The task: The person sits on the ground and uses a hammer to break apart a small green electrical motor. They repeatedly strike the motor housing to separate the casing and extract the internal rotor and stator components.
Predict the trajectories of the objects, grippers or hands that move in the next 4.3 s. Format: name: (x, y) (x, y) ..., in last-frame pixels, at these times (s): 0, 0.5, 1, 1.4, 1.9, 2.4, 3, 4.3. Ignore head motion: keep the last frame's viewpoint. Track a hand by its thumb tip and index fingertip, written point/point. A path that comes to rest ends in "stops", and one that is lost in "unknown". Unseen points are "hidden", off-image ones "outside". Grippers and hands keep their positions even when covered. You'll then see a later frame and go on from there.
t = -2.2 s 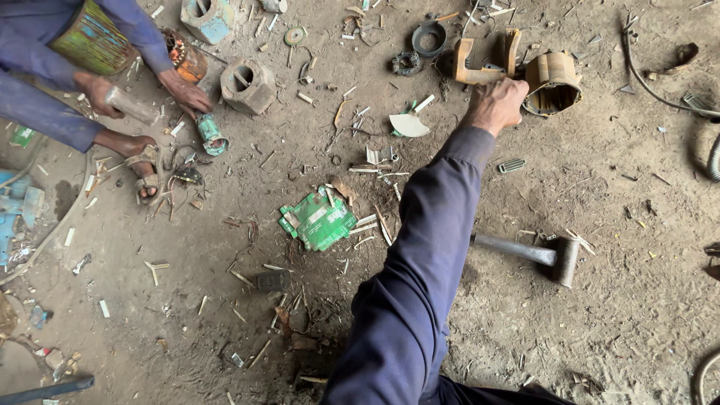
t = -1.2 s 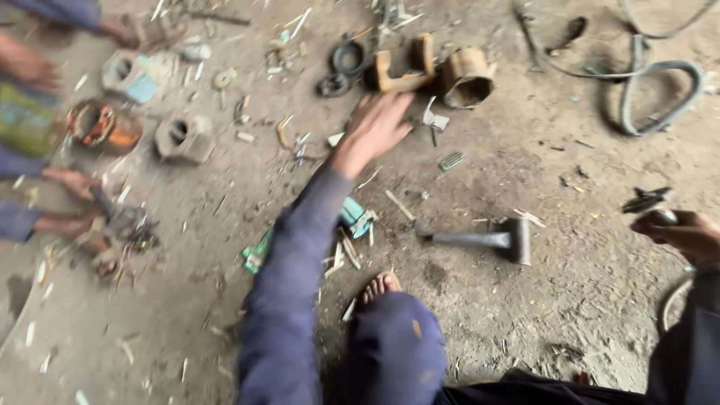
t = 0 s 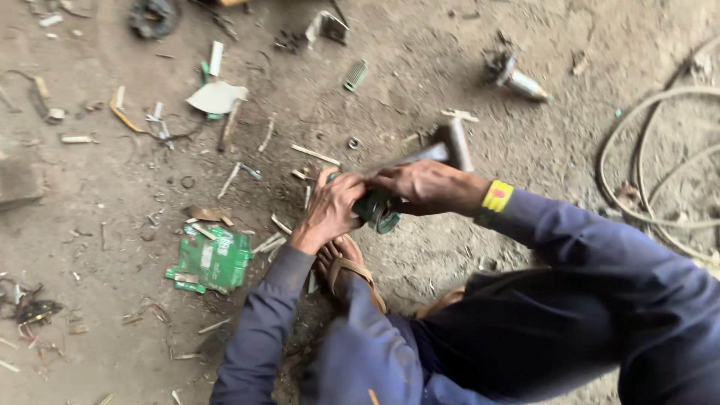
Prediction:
green motor housing: (371, 205) (386, 190) (368, 182) (358, 180) (382, 180) (346, 178) (351, 182) (349, 188)
left hand: (360, 214)/(368, 185) (403, 225)/(381, 197) (349, 202)/(348, 193) (330, 177)/(330, 170) (355, 157)/(354, 149) (321, 144)/(317, 147) (312, 143)/(309, 145) (329, 166)/(334, 151)
right hand: (386, 204)/(365, 178) (402, 193)/(402, 191) (377, 193)/(389, 189) (361, 186)/(377, 178) (360, 174)/(391, 171) (337, 165)/(348, 162) (329, 178)/(343, 178) (334, 173)/(353, 174)

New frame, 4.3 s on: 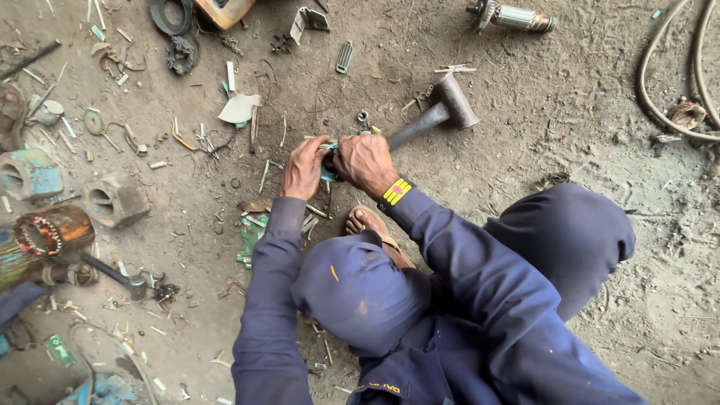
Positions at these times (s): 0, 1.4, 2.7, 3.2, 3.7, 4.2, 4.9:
green motor housing: (331, 159) (334, 150) (506, 96) (514, 106) (496, 105) (511, 91) (512, 90)
metal hammer: (434, 115) (434, 115) (426, 117) (438, 110) (429, 145) (392, 135) (499, 195)
left hand: (328, 143)/(330, 128) (302, 128)/(303, 133) (457, 102)/(450, 105) (425, 135)/(415, 109) (419, 179)/(410, 166) (402, 180)/(395, 156) (527, 216)/(534, 127)
right hand: (328, 149)/(345, 146) (320, 169)/(333, 157) (490, 130)/(509, 82) (514, 133)/(533, 94) (499, 131)/(516, 90) (507, 111)/(530, 78) (498, 122)/(539, 89)

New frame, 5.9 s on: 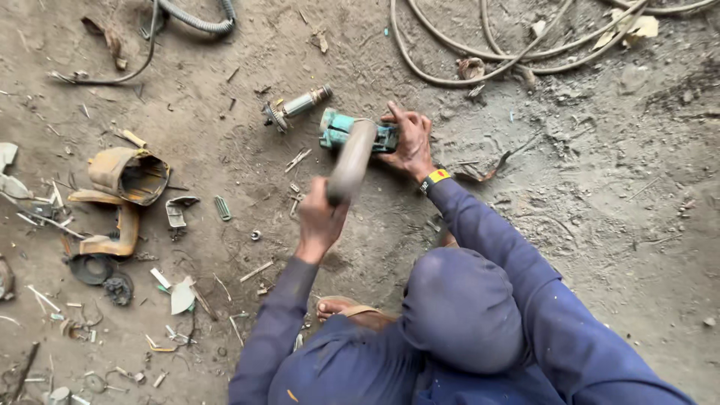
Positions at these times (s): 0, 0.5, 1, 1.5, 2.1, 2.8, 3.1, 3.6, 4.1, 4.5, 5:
green motor housing: (356, 133) (331, 132) (334, 185) (335, 184) (333, 174) (334, 176) (334, 173) (338, 165) (331, 168) (333, 160) (333, 153)
metal hammer: (350, 166) (239, 205) (208, 353) (212, 383) (163, 366) (130, 363) (289, 222) (271, 277) (295, 240) (177, 311) (286, 233)
left hand: (347, 190)/(326, 177) (277, 224)/(271, 229) (227, 322)/(220, 316) (244, 299)/(258, 282) (231, 346)/(215, 317) (228, 315)/(220, 302) (305, 240)/(289, 245) (296, 261)/(282, 249) (304, 263)/(293, 265) (242, 319)/(248, 293) (298, 261)/(291, 265)
right hand: (377, 155)/(388, 97) (341, 161)/(342, 113) (349, 200)/(335, 167) (355, 201)/(343, 166) (348, 193)/(336, 157) (353, 192)/(341, 162) (352, 188)/(340, 155) (354, 184)/(345, 150) (354, 185)/(338, 149) (355, 176)/(340, 142) (358, 166)/(342, 136)

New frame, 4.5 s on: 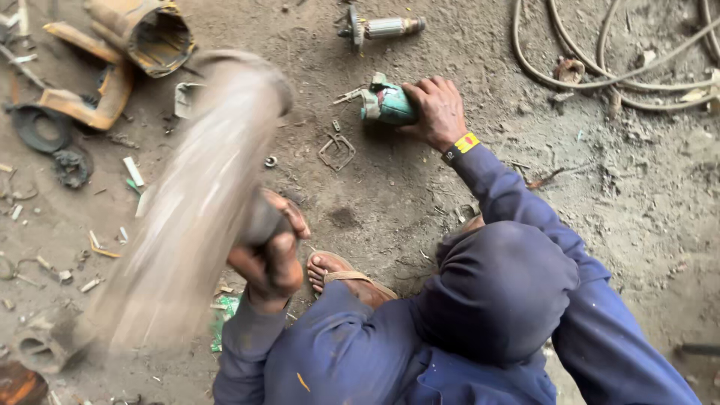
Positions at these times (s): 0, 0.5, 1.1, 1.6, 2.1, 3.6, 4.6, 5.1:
green motor housing: (389, 104) (389, 96) (390, 105) (393, 101) (387, 108) (408, 79) (405, 102) (395, 94)
metal hammer: (202, 202) (309, 164) (357, 135) (57, 262) (300, 176) (355, 169) (308, 194) (307, 197)
left hand: (284, 237)/(285, 211) (315, 197)/(300, 200) (347, 156)/(343, 157) (234, 242)/(223, 216) (314, 206)/(306, 214) (362, 199)/(338, 189) (333, 215)/(330, 223) (327, 208)/(326, 208)
right hand: (404, 130)/(406, 86) (409, 121)/(407, 81) (407, 126)/(400, 84) (404, 127)/(403, 86) (403, 130)/(397, 88) (414, 110)/(415, 69) (419, 127)/(417, 90) (402, 121)/(407, 80)

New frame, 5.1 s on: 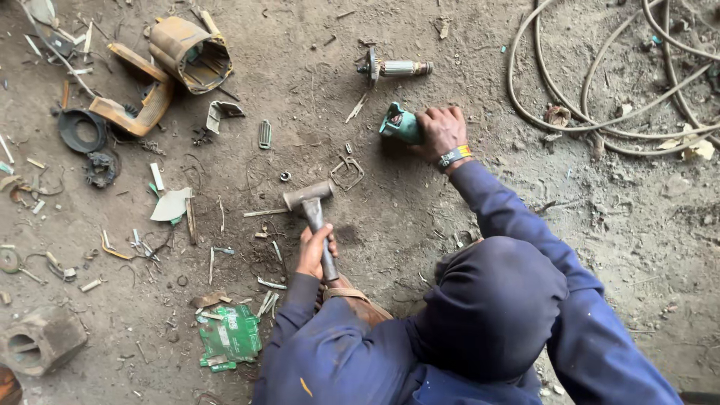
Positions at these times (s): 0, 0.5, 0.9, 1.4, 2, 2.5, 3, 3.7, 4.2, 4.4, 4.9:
green motor housing: (402, 125) (400, 132) (392, 139) (395, 142) (406, 151) (411, 149) (411, 149) (456, 199) (432, 178) (404, 175) (401, 182)
metal hammer: (313, 211) (349, 111) (327, 163) (370, 177) (341, 218) (302, 141) (391, 154) (287, 193) (272, 187) stops
left hand: (331, 223)/(329, 224) (365, 164)/(348, 146) (330, 196)/(312, 190) (366, 207)/(355, 193) (344, 246)/(329, 248) (319, 198)/(305, 178) (379, 187)/(362, 173) (297, 229)/(285, 232) (431, 235)/(400, 184) (411, 211)/(383, 176) (406, 213)/(395, 187)
right hand: (407, 148)/(413, 112) (409, 153)/(415, 114) (410, 145)/(403, 118) (411, 134)/(400, 125) (411, 172)/(411, 141) (432, 182)/(454, 139) (468, 211)/(485, 187) (444, 214)/(475, 171) (410, 188)/(440, 158) (407, 201)/(429, 170) (416, 193)/(415, 179)

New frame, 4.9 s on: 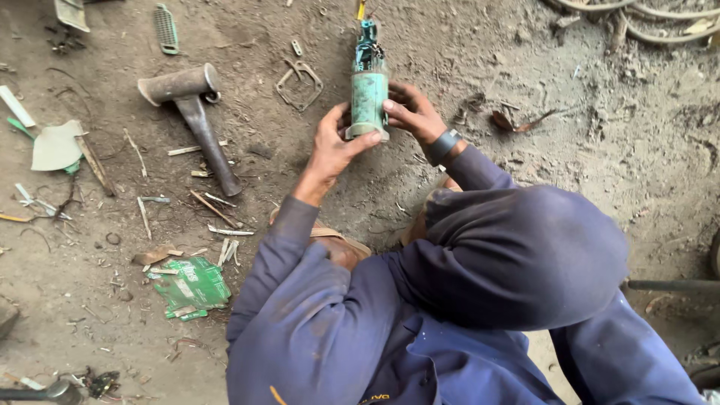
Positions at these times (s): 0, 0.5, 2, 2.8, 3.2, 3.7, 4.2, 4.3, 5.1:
green motor housing: (368, 90) (401, 95) (388, 102) (368, 126) (368, 113) (373, 111) (377, 111) (380, 107) (359, 55)
left hand: (378, 134)/(361, 99) (382, 132)/(376, 109) (373, 118)/(366, 112) (354, 128)/(337, 137) (357, 118)/(331, 102) (348, 119)/(341, 107) (350, 128)/(345, 109) (355, 117)/(346, 97) (360, 79)/(352, 66)
right hand: (388, 105)/(385, 85) (405, 90)/(390, 95) (403, 72)/(382, 90) (386, 162)/(382, 96) (387, 118)/(381, 68) (400, 99)/(391, 75) (406, 108)/(396, 78) (397, 105)/(390, 73) (387, 79)/(370, 75)

